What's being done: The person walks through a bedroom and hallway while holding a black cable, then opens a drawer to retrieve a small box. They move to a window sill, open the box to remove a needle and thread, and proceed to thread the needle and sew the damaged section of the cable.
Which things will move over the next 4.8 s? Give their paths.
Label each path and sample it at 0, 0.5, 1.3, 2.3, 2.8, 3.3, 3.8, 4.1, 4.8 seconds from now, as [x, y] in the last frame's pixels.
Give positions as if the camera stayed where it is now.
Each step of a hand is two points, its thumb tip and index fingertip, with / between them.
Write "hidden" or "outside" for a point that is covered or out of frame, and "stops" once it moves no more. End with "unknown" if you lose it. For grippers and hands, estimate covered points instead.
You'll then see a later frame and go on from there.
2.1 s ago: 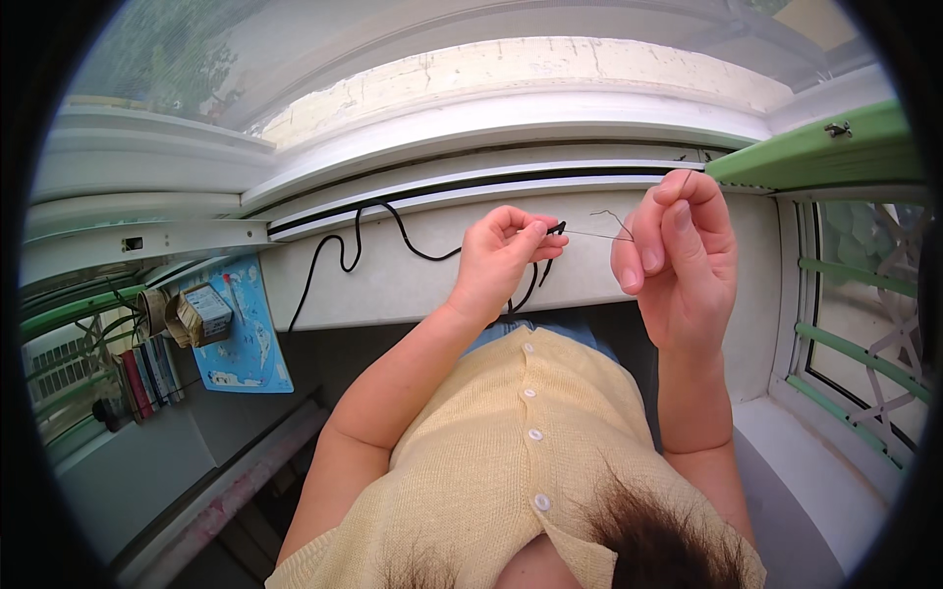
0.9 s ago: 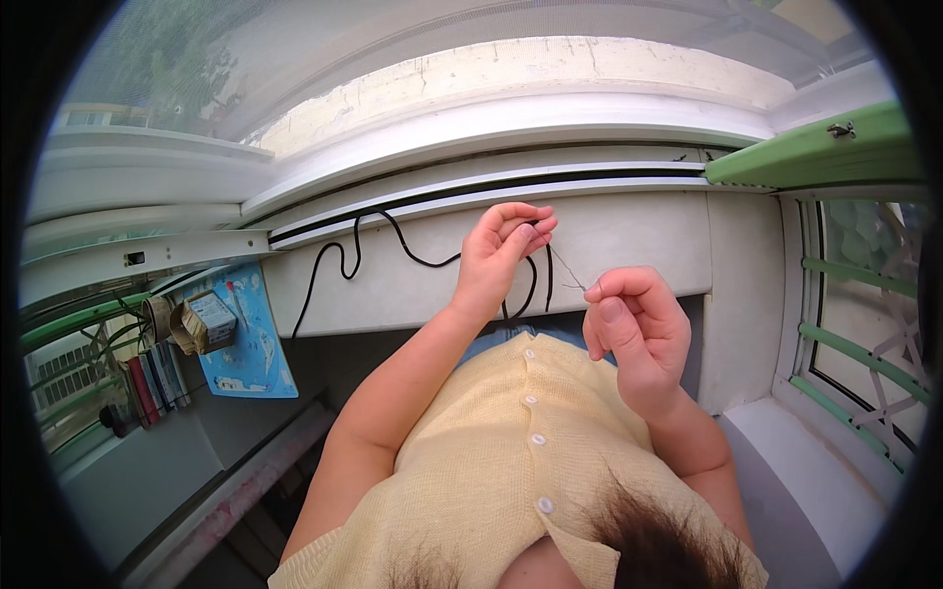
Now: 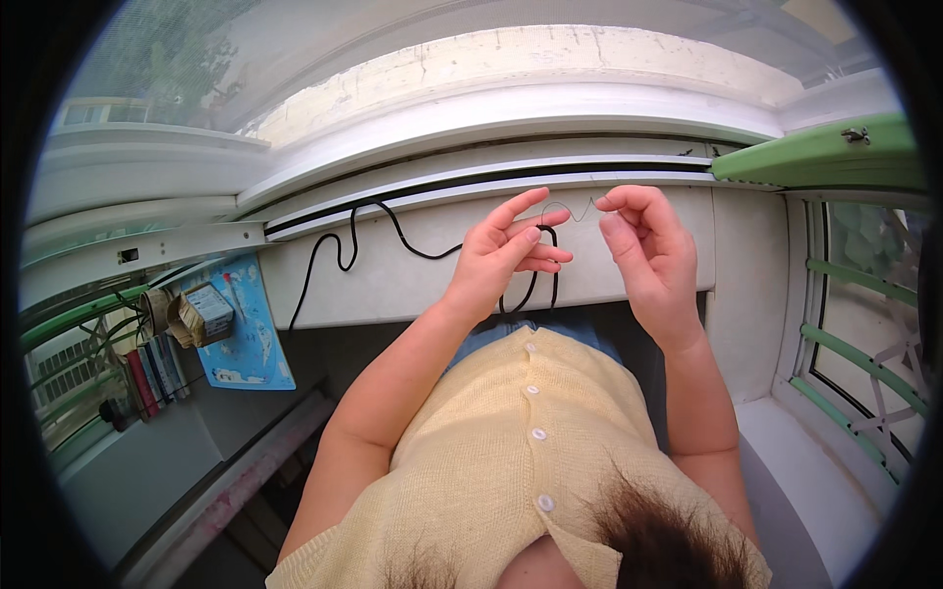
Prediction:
sewing needle with dark thread: [589, 205] [562, 235] [576, 257] [549, 234] [551, 232] [553, 231] stops
left hand: [538, 228]/[543, 192] [530, 259]/[515, 218] [532, 238]/[539, 233] stops
right hand: [608, 223]/[606, 209] [570, 239]/[569, 230] [593, 274]/[579, 263] [561, 261]/[553, 241] [562, 257]/[555, 238] [563, 254]/[558, 236] [565, 253]/[559, 233] stops

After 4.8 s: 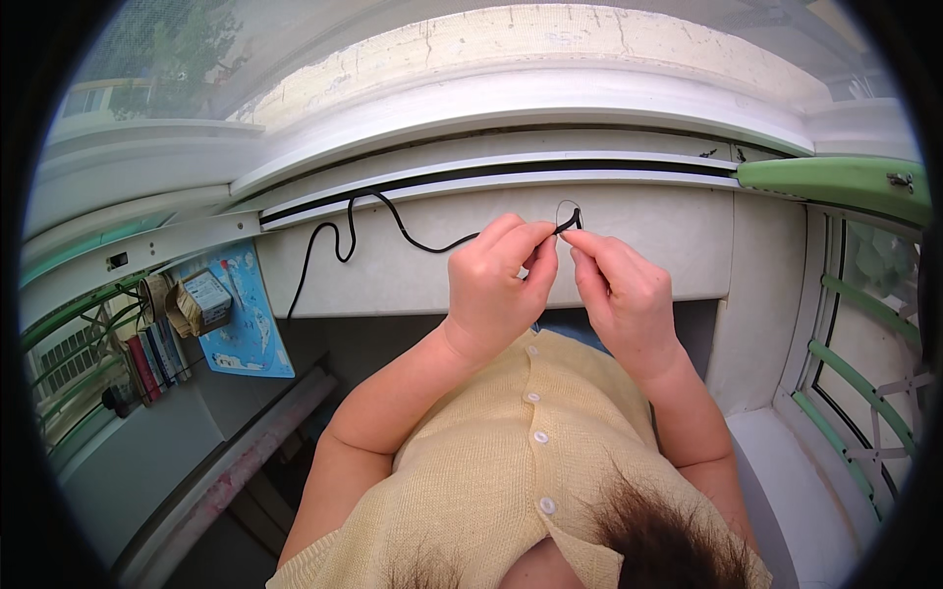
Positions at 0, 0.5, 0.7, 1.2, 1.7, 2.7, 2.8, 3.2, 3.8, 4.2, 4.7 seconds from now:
black cable: [436, 250] [438, 251] [440, 250] [442, 251] [437, 253] [422, 254] stops
sewing needle with dark thread: [563, 227] [565, 226] [568, 223] [567, 222] [572, 223] [535, 195] [534, 193] [540, 224] [555, 237] [569, 215] [590, 221]
left hand: [545, 241]/[551, 231] [548, 239]/[552, 229] [550, 235]/[549, 231] [544, 237]/[557, 231] [558, 240]/[561, 226] [535, 204]/[548, 202] [533, 206]/[547, 202] [542, 232]/[561, 231] [547, 239]/[561, 245] [549, 251]/[563, 257] [561, 263]/[576, 271]
right hand: [582, 257]/[576, 232] [588, 250]/[582, 230] [587, 247]/[583, 231] [585, 246]/[584, 230] [585, 236]/[583, 219] [522, 334]/[486, 334] [527, 355]/[499, 358] [552, 211]/[544, 214] [560, 216]/[557, 224] [583, 182]/[572, 202] [620, 161]/[612, 178]

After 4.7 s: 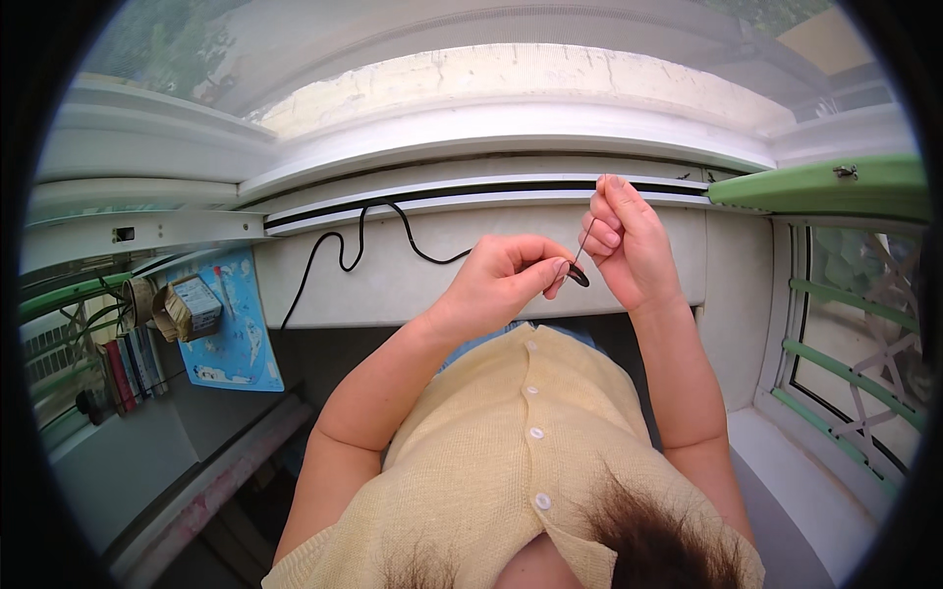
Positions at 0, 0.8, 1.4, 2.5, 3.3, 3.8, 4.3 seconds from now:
sewing needle with dark thread: [588, 231] [627, 224] [637, 221] [641, 189] [547, 288] [567, 271] [565, 269]
left hand: [566, 265]/[578, 273] [573, 290]/[576, 300] [572, 298]/[576, 308] [551, 273]/[547, 278] [552, 247]/[564, 249] stops
right hand: [613, 180]/[607, 194] [663, 183]/[657, 190] [673, 188]/[667, 191] [685, 158]/[670, 147] [571, 300]/[572, 293] [585, 283]/[585, 266] [583, 281]/[583, 264]

